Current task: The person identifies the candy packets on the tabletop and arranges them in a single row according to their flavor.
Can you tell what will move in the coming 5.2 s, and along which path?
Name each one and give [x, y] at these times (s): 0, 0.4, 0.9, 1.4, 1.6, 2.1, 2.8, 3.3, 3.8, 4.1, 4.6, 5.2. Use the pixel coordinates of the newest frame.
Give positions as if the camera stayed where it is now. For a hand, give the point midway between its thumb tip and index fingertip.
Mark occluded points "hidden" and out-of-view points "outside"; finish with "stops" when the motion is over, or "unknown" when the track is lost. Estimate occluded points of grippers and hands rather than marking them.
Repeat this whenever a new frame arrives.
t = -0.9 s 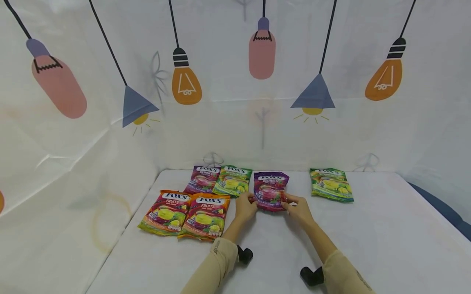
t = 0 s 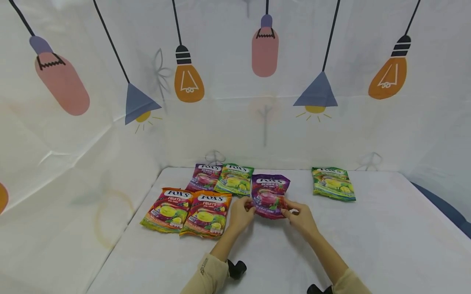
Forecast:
purple Fox's Berries candy packet: [269, 196] [263, 202] [258, 209] [253, 215] [251, 217] [248, 218] [250, 221] [250, 222] [250, 222] [249, 222] [249, 220] [244, 220]
left hand: [256, 207] [249, 215] [244, 224] [238, 230] [236, 232] [233, 231] [231, 234] [231, 236] [232, 239] [233, 239] [230, 242] [223, 231]
right hand: [285, 207] [279, 214] [272, 221] [268, 228] [265, 229] [262, 230] [267, 243] [268, 244] [269, 244] [269, 244] [268, 242] [261, 236]

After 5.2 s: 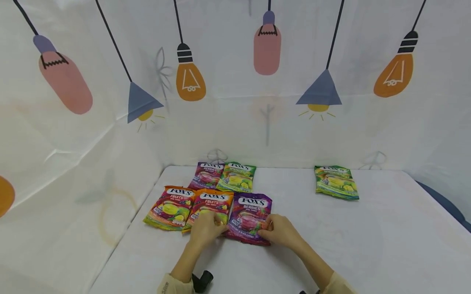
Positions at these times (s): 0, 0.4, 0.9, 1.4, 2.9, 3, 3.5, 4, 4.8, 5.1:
purple Fox's Berries candy packet: [207, 176] [207, 176] [207, 176] [207, 176] [210, 175] [211, 175] [215, 177] [214, 180] [216, 182] [220, 187]
left hand: [224, 229] [217, 214] [206, 199] [201, 191] [195, 182] [196, 180] [201, 181] [200, 185] [204, 192] [207, 197]
right hand: [263, 235] [245, 219] [228, 205] [219, 194] [222, 185] [224, 182] [229, 180] [228, 183] [232, 188] [235, 192]

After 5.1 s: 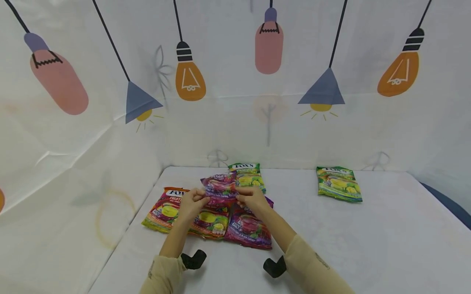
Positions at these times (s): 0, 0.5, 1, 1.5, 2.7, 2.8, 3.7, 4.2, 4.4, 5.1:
purple Fox's Berries candy packet: [220, 189] [230, 194] [245, 198] [259, 204] [287, 218] [288, 219] [292, 224] [295, 227] stops
left hand: [207, 199] [218, 207] [232, 213] [247, 218] [273, 230] [274, 231] [280, 236] [282, 239] [280, 243] [276, 253]
right hand: [236, 194] [247, 202] [261, 209] [278, 216] [306, 232] [307, 233] [316, 243] [319, 248] [320, 250] [323, 260]

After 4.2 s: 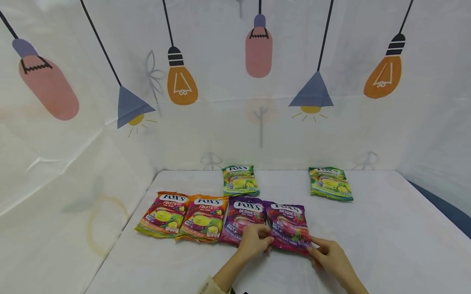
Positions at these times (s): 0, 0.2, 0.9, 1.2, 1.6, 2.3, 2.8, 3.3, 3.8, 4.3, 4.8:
left hand: [275, 240] [274, 244] [270, 254] [270, 258] [270, 257] [280, 242] [278, 245] [274, 245] [260, 232] [239, 207] [225, 194]
right hand: [312, 247] [313, 250] [316, 259] [316, 261] [315, 259] [314, 256] [314, 256] [306, 249] [286, 232] [273, 215] [263, 199]

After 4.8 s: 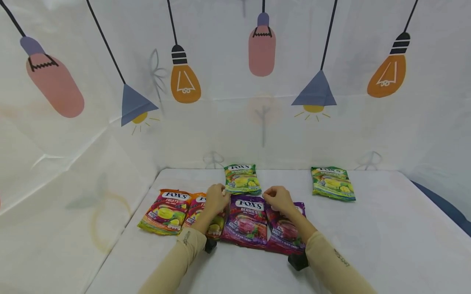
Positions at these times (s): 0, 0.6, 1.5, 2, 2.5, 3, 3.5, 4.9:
green Fox's candy packet: [242, 179] [242, 179] [241, 179] [243, 181] [250, 181] [257, 183] [265, 189] [307, 209]
left hand: [227, 192] [224, 193] [228, 191] [229, 188] [236, 189] [243, 192] [252, 199] [292, 221]
right hand: [265, 198] [259, 192] [258, 187] [259, 184] [267, 186] [274, 189] [285, 196] [330, 223]

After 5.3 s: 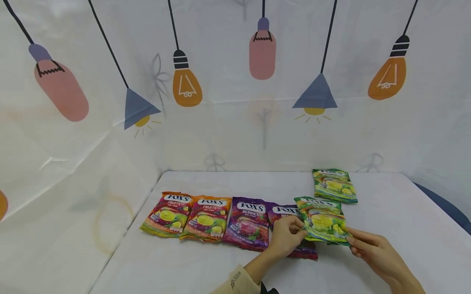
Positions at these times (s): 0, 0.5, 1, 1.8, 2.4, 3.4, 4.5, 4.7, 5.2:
green Fox's candy packet: [323, 220] [334, 226] [336, 228] [337, 232] stops
left hand: [310, 234] [322, 239] [325, 239] [323, 245] [325, 252] [326, 253] [317, 200] [316, 196] [319, 195]
right hand: [351, 237] [365, 244] [367, 247] [369, 255] [371, 264] [372, 263] [359, 206] [359, 202] [361, 198]

